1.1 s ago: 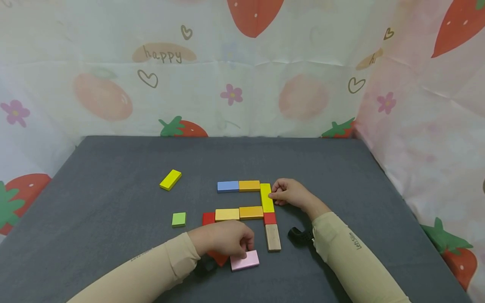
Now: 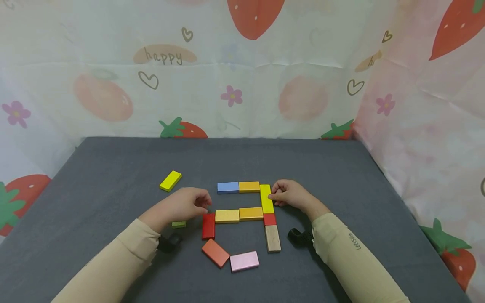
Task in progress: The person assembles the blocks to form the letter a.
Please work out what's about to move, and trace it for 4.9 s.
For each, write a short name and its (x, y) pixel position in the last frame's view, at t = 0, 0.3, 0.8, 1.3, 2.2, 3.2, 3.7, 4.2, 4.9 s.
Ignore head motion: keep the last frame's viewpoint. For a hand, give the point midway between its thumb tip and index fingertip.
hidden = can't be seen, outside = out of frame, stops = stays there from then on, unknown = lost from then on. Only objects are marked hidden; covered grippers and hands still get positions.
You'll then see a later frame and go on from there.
green square block: (179, 223) (179, 223) (179, 223) (179, 224) (207, 213) (261, 238) (265, 248) (265, 254) (267, 260)
left hand: (209, 206) (197, 204) (186, 206) (187, 218) (209, 209) (258, 230) (261, 239) (260, 244) (260, 249)

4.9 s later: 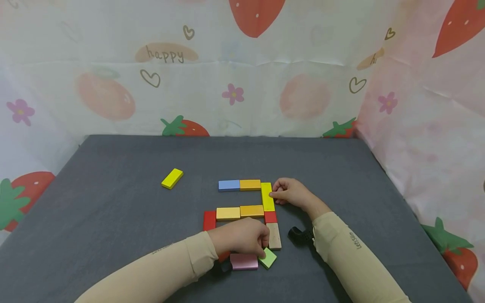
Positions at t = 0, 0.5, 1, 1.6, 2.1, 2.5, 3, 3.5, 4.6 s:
yellow rectangular block: (172, 178) (172, 178) (172, 178) (172, 178) (172, 178) (173, 178) (176, 179) (182, 180) (279, 221)
left hand: (261, 246) (252, 241) (249, 243) (197, 186) (174, 174) (175, 175) (179, 177) (185, 179) (271, 215)

